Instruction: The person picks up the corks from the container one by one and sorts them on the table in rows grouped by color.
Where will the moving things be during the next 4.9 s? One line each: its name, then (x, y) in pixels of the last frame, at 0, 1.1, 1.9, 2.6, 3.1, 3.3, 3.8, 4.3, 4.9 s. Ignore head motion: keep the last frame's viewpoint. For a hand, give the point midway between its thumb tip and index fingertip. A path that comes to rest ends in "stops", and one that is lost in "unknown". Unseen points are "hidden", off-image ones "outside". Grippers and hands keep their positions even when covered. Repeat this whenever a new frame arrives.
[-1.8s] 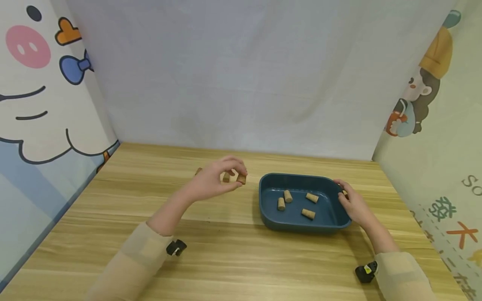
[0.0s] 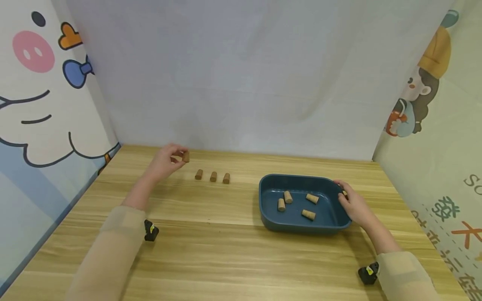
dark brown cork: (186, 156) (188, 171) stops
left hand: (187, 156) (190, 168) (188, 168) (188, 166) (192, 167) (191, 169) (188, 169) (188, 166) (203, 163)

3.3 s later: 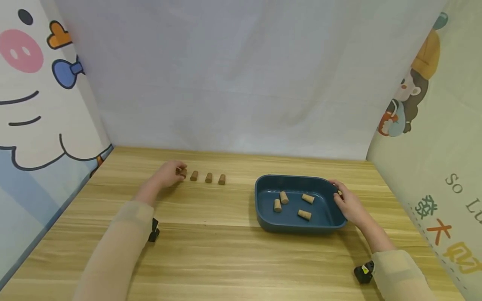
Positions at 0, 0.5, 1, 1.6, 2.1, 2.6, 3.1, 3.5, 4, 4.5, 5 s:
left hand: (186, 170) (183, 171) (183, 167) (199, 164) (234, 173) (267, 185) (277, 195) (277, 199) (275, 201) (278, 199) (277, 196)

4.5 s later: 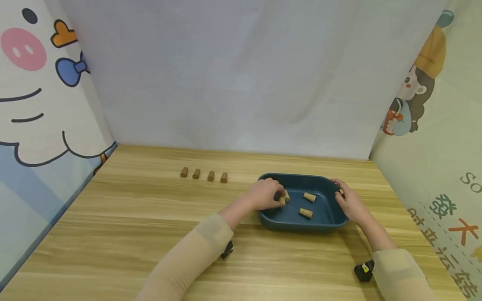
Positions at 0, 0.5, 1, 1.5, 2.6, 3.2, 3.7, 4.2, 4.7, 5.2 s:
light tan cork: (282, 201) (283, 197) (275, 191) (259, 187) (223, 180) (220, 187) (223, 192) stops
left hand: (279, 198) (279, 194) (272, 189) (256, 185) (222, 179) (220, 184) (221, 188) (222, 189) (222, 186) (222, 178)

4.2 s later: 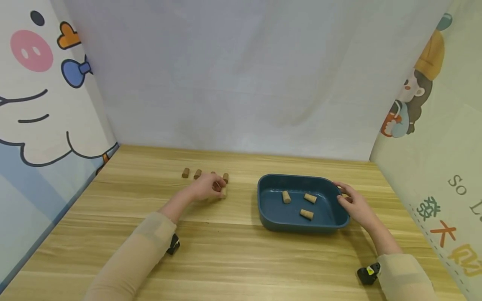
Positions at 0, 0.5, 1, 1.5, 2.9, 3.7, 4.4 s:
left hand: (223, 189) (223, 186) (223, 178) (238, 177) (283, 181) (286, 186) (283, 194)

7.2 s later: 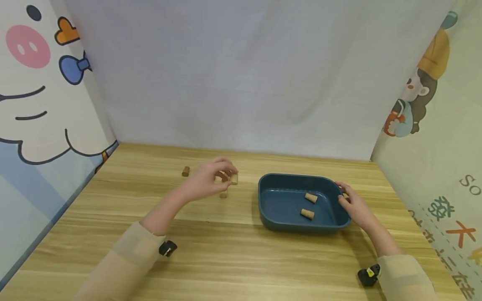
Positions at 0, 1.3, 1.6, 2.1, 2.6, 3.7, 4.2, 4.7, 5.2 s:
light tan cork: (234, 178) (209, 189) stops
left hand: (232, 178) (210, 184) (211, 187) (211, 187) (210, 185) (239, 177) (269, 183) (291, 191) (309, 201)

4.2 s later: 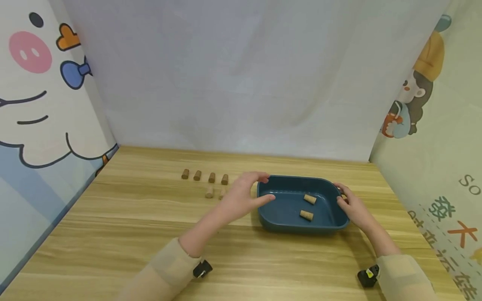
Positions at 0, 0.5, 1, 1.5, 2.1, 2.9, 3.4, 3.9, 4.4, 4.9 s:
light tan cork: (307, 215) (307, 215) (307, 215) (307, 215) (305, 215) (300, 209) (297, 206) (293, 201) (284, 195) (270, 189)
left hand: (268, 184) (290, 192) (307, 203) (308, 214) (301, 211) (297, 206) (294, 204) (291, 200) (282, 194) (269, 188)

